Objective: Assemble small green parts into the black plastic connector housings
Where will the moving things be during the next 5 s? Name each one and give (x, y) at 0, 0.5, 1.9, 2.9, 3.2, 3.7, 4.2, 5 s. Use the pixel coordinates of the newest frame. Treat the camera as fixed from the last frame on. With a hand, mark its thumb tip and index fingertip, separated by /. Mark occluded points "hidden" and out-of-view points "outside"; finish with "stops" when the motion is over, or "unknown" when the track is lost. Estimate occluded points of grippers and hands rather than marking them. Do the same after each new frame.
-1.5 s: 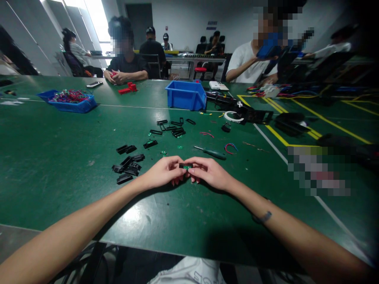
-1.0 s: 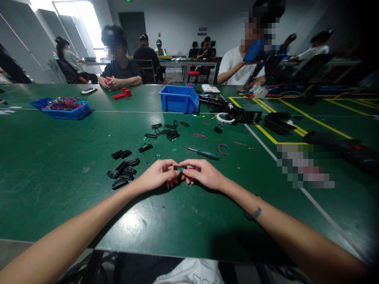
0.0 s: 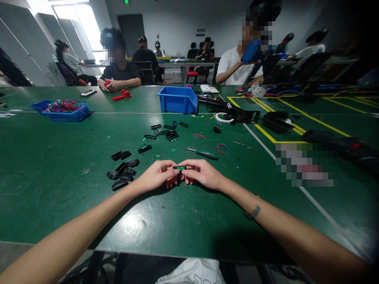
left hand: (181, 171)/(180, 175) (182, 172)/(179, 174) (181, 172)/(178, 172) (181, 167)/(177, 172) (182, 169)/(180, 171) (182, 174)/(184, 165) stops
right hand: (182, 172)/(177, 170) (181, 173)/(177, 170) (180, 173)/(174, 167) (182, 168)/(185, 163) (182, 168)/(183, 165) (182, 171)/(183, 169) (182, 171)/(184, 171) (185, 165)/(186, 167)

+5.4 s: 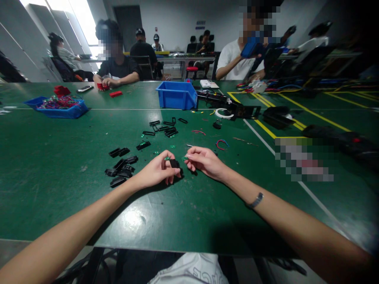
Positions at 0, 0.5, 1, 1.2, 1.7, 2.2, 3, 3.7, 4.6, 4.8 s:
small green circuit board: (186, 160) (185, 160) (184, 161) (184, 161) (182, 163) (180, 164) stops
left hand: (181, 169)/(174, 163) (183, 173)/(178, 170) (182, 169)/(180, 166) (181, 169)/(180, 164) (180, 169)/(174, 163) (180, 170)/(173, 166) (179, 171)/(174, 166) (180, 170)/(174, 166) (180, 166)/(181, 166) (180, 166)/(181, 166)
right hand: (187, 156)/(188, 157) (186, 157)/(184, 157) (185, 158)/(184, 160) (185, 158)/(184, 160) (184, 161)/(183, 162) (182, 162)/(182, 164) stops

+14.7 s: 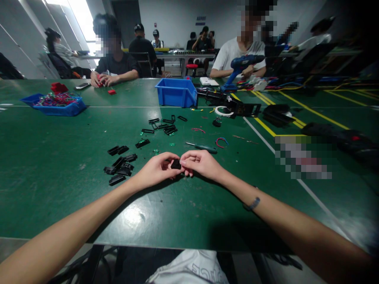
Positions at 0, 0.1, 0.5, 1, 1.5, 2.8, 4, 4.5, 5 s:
black plastic connector housing: (176, 164) (176, 164) (172, 163) (168, 162) (167, 166) (161, 164) stops
left hand: (181, 171)/(181, 161) (181, 172)/(180, 162) (176, 170)/(175, 160) (173, 163)/(172, 164) (181, 171)/(184, 161) (177, 160)/(172, 167) (178, 162)/(176, 169) stops

